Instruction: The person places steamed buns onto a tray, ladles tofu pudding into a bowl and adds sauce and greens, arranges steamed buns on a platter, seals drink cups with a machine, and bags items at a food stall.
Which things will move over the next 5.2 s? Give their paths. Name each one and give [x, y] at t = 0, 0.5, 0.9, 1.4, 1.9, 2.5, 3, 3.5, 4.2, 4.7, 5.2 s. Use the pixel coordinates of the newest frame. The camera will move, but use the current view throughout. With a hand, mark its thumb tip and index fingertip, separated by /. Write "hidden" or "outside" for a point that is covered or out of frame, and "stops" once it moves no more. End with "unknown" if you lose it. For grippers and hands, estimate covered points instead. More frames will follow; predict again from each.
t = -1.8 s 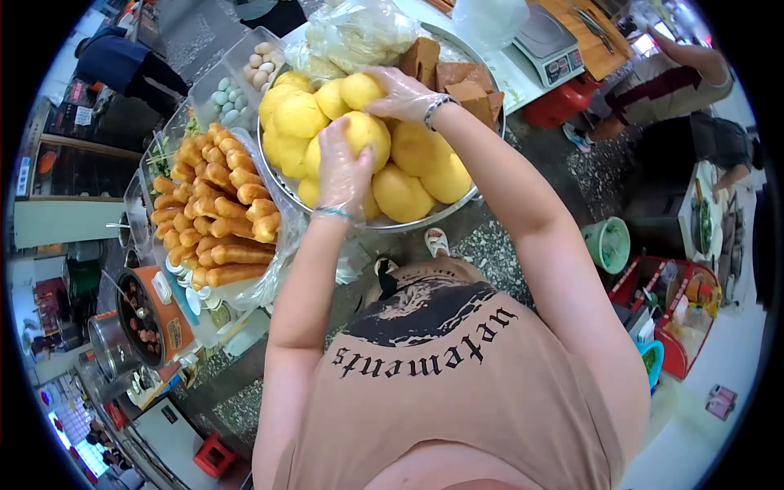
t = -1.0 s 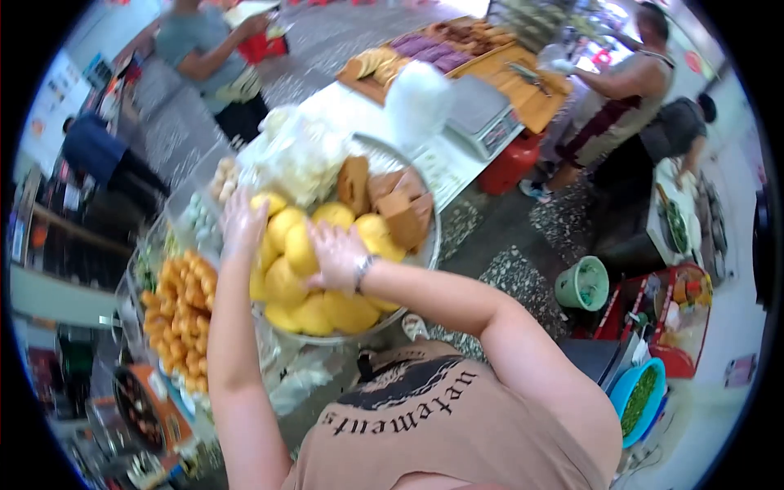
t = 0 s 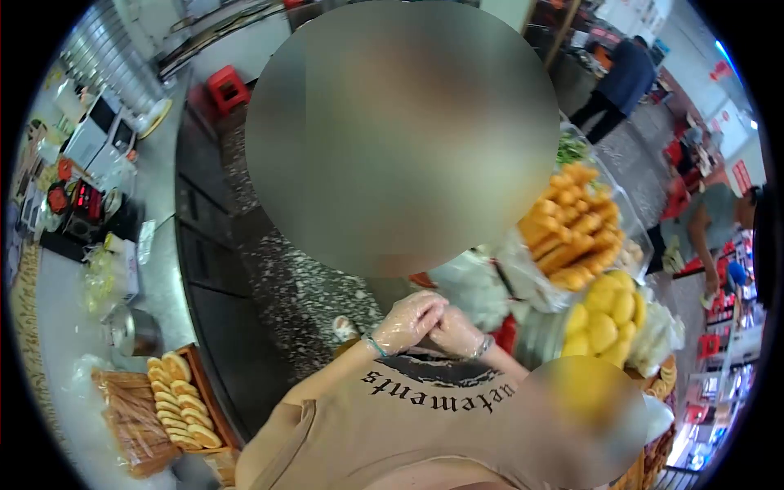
clear plastic carry bag: [147, 241] [147, 241] [147, 241] [147, 241] [147, 232] [139, 162] [101, 154] [102, 170] hidden hidden hidden
clear plastic cup in wrapper: hidden hidden hidden hidden hidden hidden hidden [64, 210] [65, 199] [89, 148] [134, 140]
left hand: [435, 311]/[440, 304] [231, 219]/[237, 218] [214, 116]/[216, 117] [171, 138]/[173, 141] [159, 208]/[160, 215] [140, 167]/[141, 168] [99, 164]/[96, 167] [109, 172]/[106, 178] [110, 144]/[103, 147] [111, 160]/[104, 165] [76, 168]/[69, 168]
right hand: [422, 326]/[421, 318] [241, 205]/[240, 199] [233, 114]/[231, 114] [198, 97]/[197, 100] [171, 110]/[170, 114] [135, 140]/[129, 146] [102, 150]/[104, 151] [99, 171]/[99, 173] [63, 174]/[63, 174] [93, 139]/[91, 139] [138, 134]/[136, 134]

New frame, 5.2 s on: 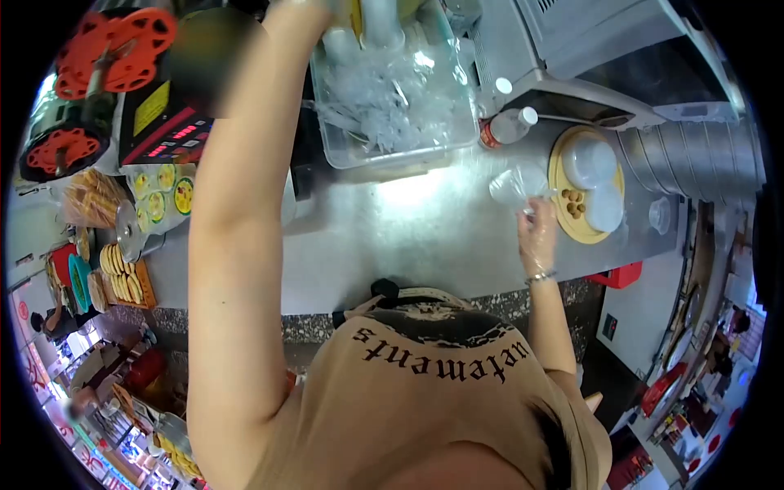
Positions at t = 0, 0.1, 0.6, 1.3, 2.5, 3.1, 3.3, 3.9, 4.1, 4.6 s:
clear plastic cup in wrapper: [517, 186] [510, 188] [517, 171] [517, 171] [517, 171] [517, 171] [517, 171] [517, 171] [517, 171] [501, 178]
pack of black straws: hidden hidden hidden [438, 27] hidden outside outside outside hidden hidden
left hand: outside outside [403, 146]/[406, 113] [377, 117]/[364, 85] unknown
right hand: [513, 219]/[523, 205] [508, 218]/[517, 203] [451, 125]/[457, 106] [473, 22]/[468, 26] unknown

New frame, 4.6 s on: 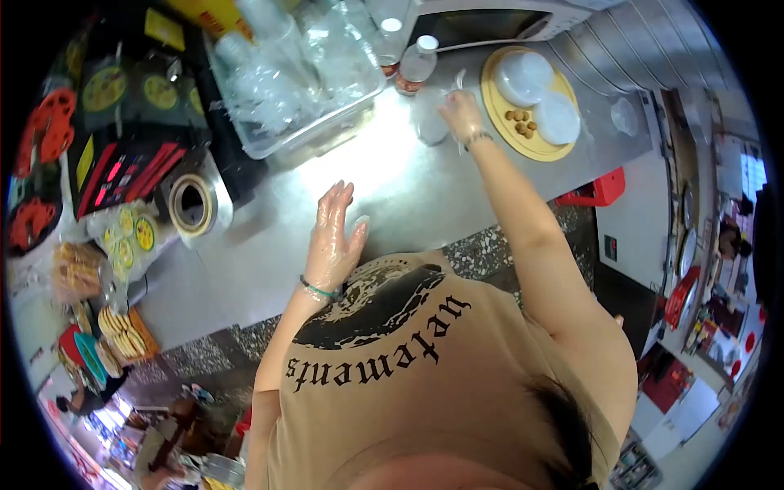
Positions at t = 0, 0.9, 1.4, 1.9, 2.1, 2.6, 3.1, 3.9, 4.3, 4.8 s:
clear plastic carry bag: hidden hidden hidden hidden hidden hidden hidden [324, 24] [253, 15] [197, 321]
clear plastic cup in wrapper: [432, 118] [324, 233] [352, 184] [381, 136] stops
sealed drink cup with yellow-green lid: [145, 234] [145, 234] [145, 234] [145, 234] [145, 234] [145, 234] [140, 280] [226, 299] stops
left hand: [359, 224]/[348, 187] [281, 308]/[282, 300] [359, 390]/[323, 393] [369, 424]/[346, 422] [339, 411]/[318, 406] [263, 380]/[252, 375] [225, 350]/[216, 340] [223, 306]/[216, 300] [182, 331]/[172, 323] [181, 382]/[182, 374]
right hand: [437, 113]/[444, 102] [302, 275]/[293, 262] [334, 272]/[328, 259] [310, 242]/[307, 226] [184, 319]/[167, 287] [114, 260]/[116, 237] [151, 284]/[129, 269] [323, 21]/[338, 12] [286, 0]/[272, 5] [191, 319]/[192, 323]

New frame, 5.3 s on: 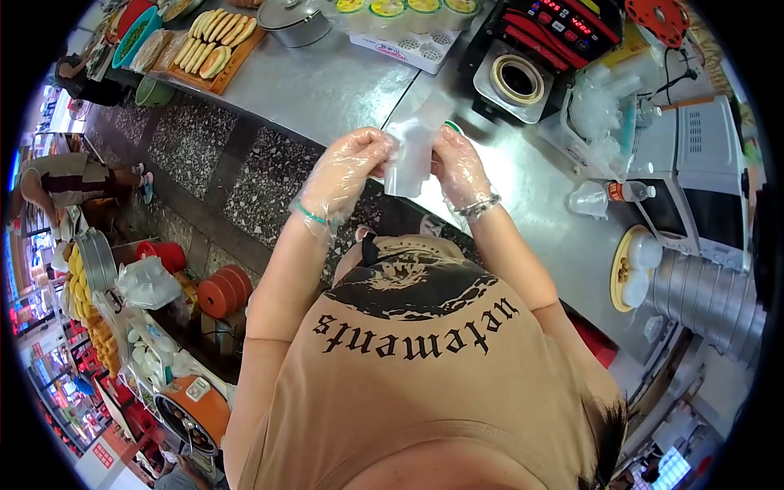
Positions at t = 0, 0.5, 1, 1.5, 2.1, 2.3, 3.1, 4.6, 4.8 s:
clear plastic carry bag: [409, 156] [423, 146] [427, 150] [323, 174] [298, 177] [301, 174] [355, 159] [422, 153] [428, 149]
sealed drink cup with yellow-green lid: [451, 129] [451, 129] [451, 129] [451, 129] [451, 129] [451, 129] [451, 129] [429, 136] [442, 128]
left hand: [389, 143]/[395, 151] [409, 145]/[408, 149] [390, 140]/[402, 140] [295, 174]/[308, 180] [292, 170]/[299, 172] [287, 167]/[291, 185] [317, 156]/[328, 144] [401, 134]/[408, 134] [399, 123]/[403, 121]
right hand: [431, 134]/[422, 139] [449, 144]/[449, 131] [469, 152]/[473, 132] [334, 160]/[325, 172] [293, 172]/[296, 176] [312, 163]/[306, 164] [393, 148]/[395, 125] [458, 131]/[456, 135] [554, 121]/[552, 121]

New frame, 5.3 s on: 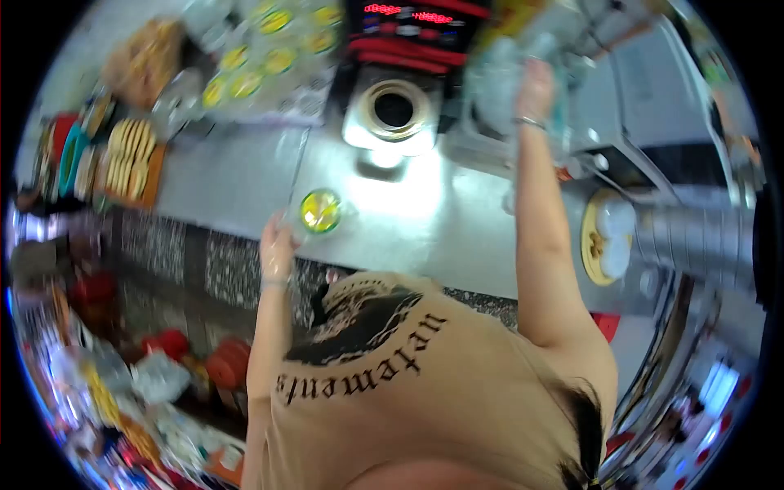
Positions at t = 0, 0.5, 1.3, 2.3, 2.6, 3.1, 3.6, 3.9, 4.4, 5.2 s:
clear plastic carry bag: [312, 223] [301, 229] [265, 268] [106, 356] [86, 354] [69, 356] [59, 358] [67, 386] [102, 395] [103, 395]
sealed drink cup with yellow-green lid: [320, 211] [320, 211] [261, 293] [101, 364] [82, 360] [67, 359] [57, 359] [66, 386] [100, 395] [101, 395]
left hand: [287, 226]/[286, 215] [272, 230]/[274, 224] [227, 276]/[226, 259] [97, 358]/[92, 354] [80, 361]/[82, 361] [57, 362]/[57, 363] [53, 362]/[52, 363] [70, 381]/[71, 386] [81, 385]/[85, 389] [77, 383]/[80, 388]
right hand: [530, 63]/[528, 64] [291, 227]/[293, 225] [241, 275]/[236, 268] [95, 371]/[96, 368] [77, 361]/[77, 363] [69, 368]/[63, 367] [59, 362]/[59, 364] [63, 387]/[63, 389] [93, 397]/[97, 394] [75, 408]/[71, 402]

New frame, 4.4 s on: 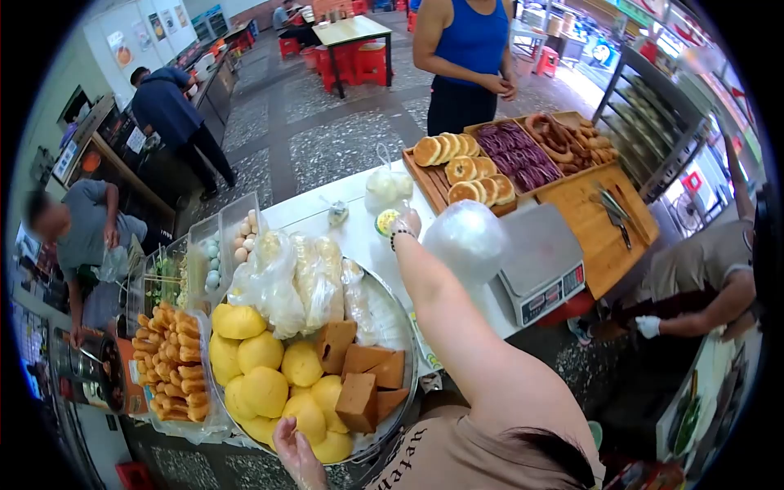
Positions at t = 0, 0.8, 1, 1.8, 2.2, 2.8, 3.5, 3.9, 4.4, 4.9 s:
left hand: [299, 433]/[286, 420] [300, 446]/[290, 428] [291, 460]/[284, 442] [375, 487]/[385, 472] outside [345, 482]/[374, 465] [407, 483]/[415, 469] [411, 472]/[418, 456] [423, 472]/[428, 455] outside
right hand: [402, 202]/[400, 216] [364, 181]/[425, 152] [356, 346]/[432, 269] outside outside outside outside outside outside outside/[389, 488]

